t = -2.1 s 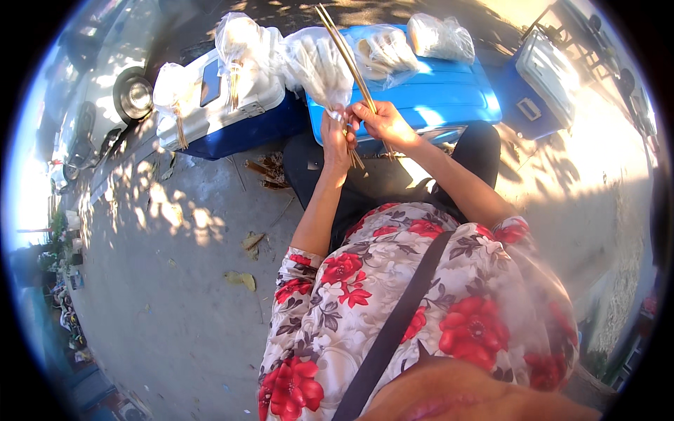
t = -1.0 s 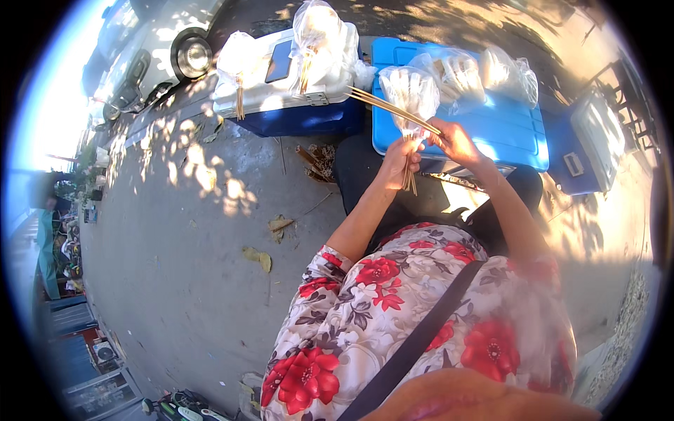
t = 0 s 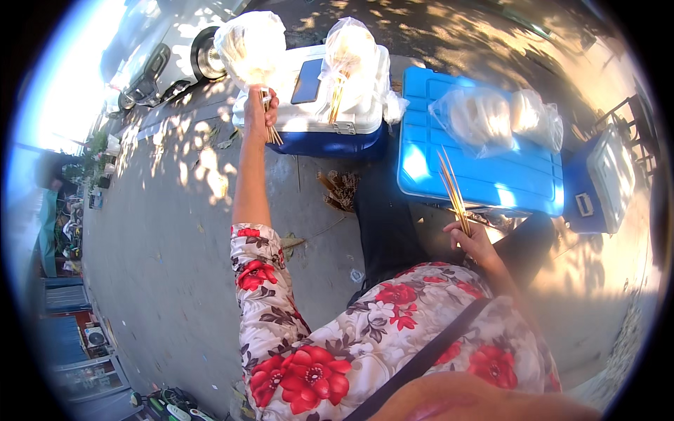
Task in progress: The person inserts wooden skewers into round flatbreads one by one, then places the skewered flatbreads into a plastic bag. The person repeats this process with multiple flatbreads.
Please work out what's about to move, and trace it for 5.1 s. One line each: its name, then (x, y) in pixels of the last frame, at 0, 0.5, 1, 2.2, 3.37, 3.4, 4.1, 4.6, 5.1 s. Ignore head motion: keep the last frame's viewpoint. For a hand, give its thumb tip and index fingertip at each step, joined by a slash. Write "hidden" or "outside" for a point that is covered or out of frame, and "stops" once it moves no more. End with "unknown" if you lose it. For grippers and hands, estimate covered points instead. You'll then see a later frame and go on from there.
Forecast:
bagged bundle of skewered flatbreads: (254, 51) (258, 54) (252, 60) (292, 60) stops
bagged bundle of skewered flatbreads: hidden hidden hidden (239, 78) (252, 73) stops
bunch of wooden skewers: (456, 198) (456, 204) (453, 202) (457, 208) (505, 86) (513, 86) (498, 120) (495, 125) (516, 186)
clear plastic bag of flatbreads: (476, 119) (476, 119) (476, 119) (476, 119) (480, 123) (483, 121) (466, 143) (473, 141) (491, 152)
round flatbread: hidden hidden hidden hidden hidden hidden (463, 143) (469, 140) (447, 117)
left hand: (258, 84)/(274, 92) (261, 86)/(258, 101) (262, 101)/(245, 103) (261, 100)/(240, 110) (489, 108)/(489, 112) (488, 107)/(489, 110) (462, 147)/(456, 120) (455, 126)/(451, 119) (428, 115)/(435, 107)
right hand: (455, 232)/(447, 232) (453, 243)/(446, 242) (453, 244)/(445, 243) (459, 241)/(450, 242) (496, 120)/(502, 113) (500, 119)/(505, 115) (487, 148)/(484, 149) (482, 153)/(483, 158) (512, 202)/(499, 195)

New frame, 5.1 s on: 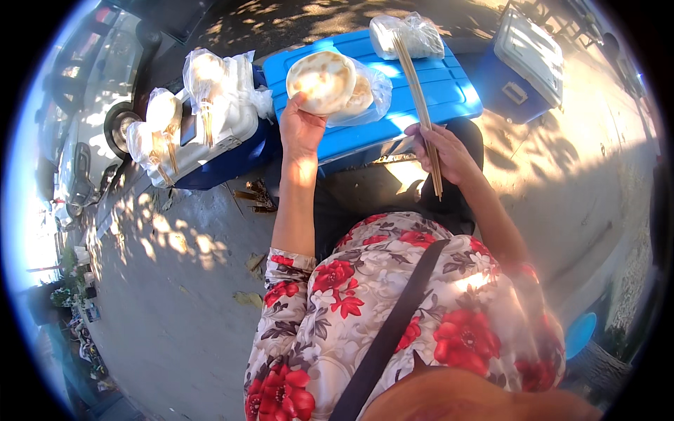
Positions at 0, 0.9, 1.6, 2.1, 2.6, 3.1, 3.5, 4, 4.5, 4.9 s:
bunch of wooden skewers: (420, 111) (405, 139) (391, 126) (381, 123) (379, 122) (410, 142) (398, 131) (392, 128) (382, 119) (382, 125)
round flatbread: (321, 83) (304, 83) (322, 89) (340, 104) (336, 102) (306, 98) (316, 100) (334, 104) (355, 116) (346, 120)
left hand: (301, 91)/(307, 80) (300, 94)/(286, 81) (312, 97)/(306, 84) (317, 99)/(318, 90) (310, 98)/(312, 89) (288, 96)/(287, 89) (301, 98)/(296, 88) (322, 100)/(312, 87) (344, 110)/(331, 95) (319, 113)/(324, 103)
right hand: (423, 128)/(406, 128) (409, 180)/(403, 166) (397, 166)/(389, 151) (390, 162)/(381, 148) (387, 157)/(377, 145) (419, 180)/(407, 166) (413, 172)/(403, 156) (407, 165)/(399, 150) (394, 151)/(387, 144) (392, 149)/(390, 154)

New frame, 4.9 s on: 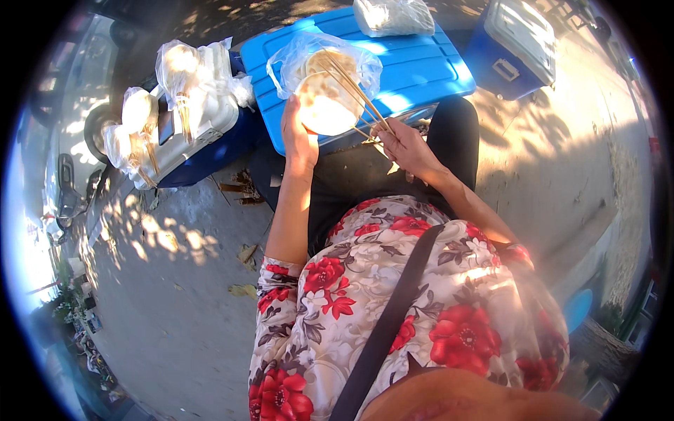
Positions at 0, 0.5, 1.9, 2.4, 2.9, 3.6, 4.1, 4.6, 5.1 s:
bunch of wooden skewers: (369, 105) (396, 83) (375, 125) (371, 122) (370, 118) (360, 107) (395, 118) (388, 110) (378, 91)
round flatbread: (330, 102) (359, 69) (354, 72) stops
round flatbread: (327, 65) (325, 66) (277, 76) (290, 75) (310, 85) (336, 89) (290, 79) (299, 79) (333, 86)
left hand: (300, 96)/(305, 85) (327, 78)/(309, 62) (272, 83)/(257, 73) (287, 82)/(273, 73) (283, 80)/(293, 70) (303, 83)/(309, 73) (273, 78)/(274, 68) (284, 75)/(279, 65) (323, 80)/(314, 64)
right hand: (380, 131)/(378, 135) (395, 102)/(388, 106) (394, 163)/(377, 143) (387, 157)/(371, 139) (386, 150)/(372, 131) (375, 134)/(365, 132) (410, 157)/(398, 138) (410, 149)/(400, 129) (392, 132)/(385, 119)

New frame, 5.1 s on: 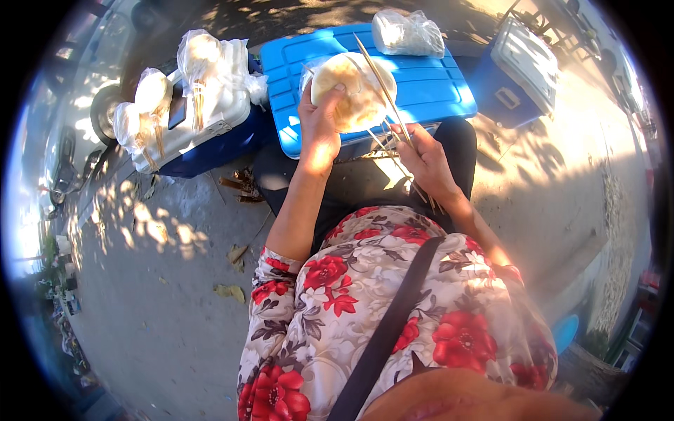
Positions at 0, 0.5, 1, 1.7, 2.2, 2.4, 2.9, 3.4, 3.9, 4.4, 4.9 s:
bunch of wooden skewers: (391, 105) (384, 109) (441, 117) (401, 109) (397, 115) (390, 105) (423, 115) (388, 137) (389, 129) (380, 122) (373, 114)
round flatbread: (353, 93) (365, 105) (418, 88) (375, 84) stops
round flatbread: hidden hidden hidden (338, 78) (333, 69) (305, 58) (314, 67) (313, 70) (325, 75) (341, 84) (351, 94)
left hand: (341, 87)/(334, 72) (351, 101)/(344, 83) (338, 79)/(344, 75) (334, 87)/(324, 74) (323, 63)/(318, 41) (291, 54)/(284, 34) (293, 82)/(292, 68) (294, 76)/(285, 63) (308, 81)/(296, 64) (314, 82)/(317, 72) (326, 88)/(327, 80)
right hand: (400, 145)/(394, 132) (386, 136)/(386, 135) (436, 141)/(429, 140) (397, 120)/(390, 120) (403, 138)/(394, 139) (394, 124)/(387, 127) (422, 132)/(412, 132) (410, 174)/(397, 149) (405, 166)/(393, 144) (395, 155)/(386, 136) (392, 152)/(384, 136)

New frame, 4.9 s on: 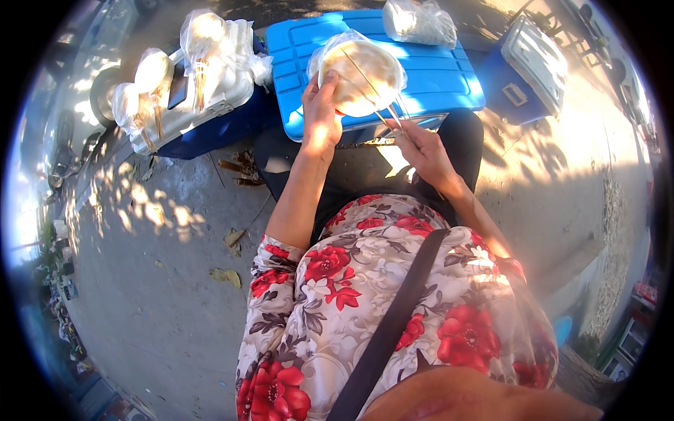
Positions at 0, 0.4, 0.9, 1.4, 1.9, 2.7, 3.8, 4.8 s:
bunch of wooden skewers: (381, 100) (381, 102) (390, 120) hidden hidden hidden hidden hidden
round flatbread: (359, 78) (362, 81) (329, 77) (321, 77) (354, 86) (379, 93) (401, 70) (401, 70)
left hand: (334, 70)/(335, 62) (338, 75)/(338, 68) (309, 69)/(311, 65) (301, 68)/(301, 62) (339, 75)/(333, 63) (281, 121)/(276, 110) (259, 186)/(248, 181) (275, 178)/(268, 177)
right hand: (399, 139)/(391, 122) (388, 128)/(381, 122) (414, 151)/(403, 136) (427, 161)/(412, 142) (415, 148)/(404, 130) (403, 121)/(397, 124) (374, 143)/(371, 143) (278, 176)/(273, 172)

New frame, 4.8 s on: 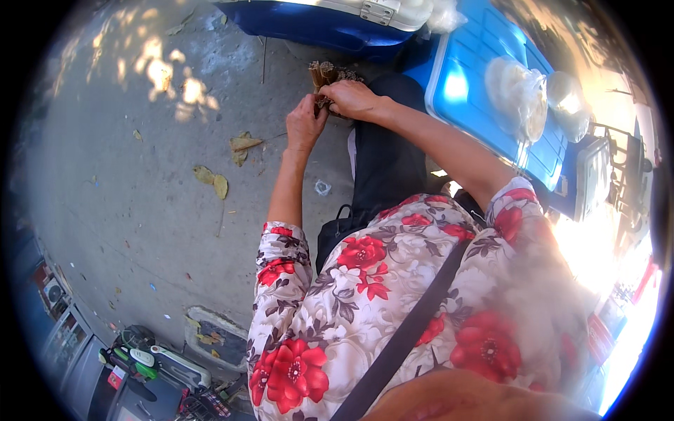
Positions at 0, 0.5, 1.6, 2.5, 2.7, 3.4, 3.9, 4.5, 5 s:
round flatbread: hidden hidden hidden hidden hidden (457, 54) (450, 50) (459, 26) (441, 29)
bunch of wooden skewers: (324, 100) (332, 102) (333, 101) (500, 87) (483, 102) (481, 125) (475, 107) (495, 105) (472, 145)
left hand: (324, 105)/(317, 100) (326, 113)/(320, 104) (322, 117)/(321, 113) (460, 124)/(470, 120) (484, 101)/(489, 96) (448, 66)/(449, 45) (451, 42)/(443, 30) (433, 4)/(429, 1) (423, 25)/(411, 8)
right hand: (330, 106)/(326, 98) (336, 99)/(334, 99) (333, 98)/(336, 106) (498, 124)/(494, 119) (481, 136)/(489, 137) (482, 156)/(476, 149) (478, 136)/(473, 129) (495, 139)/(490, 131) (473, 178)/(472, 158)

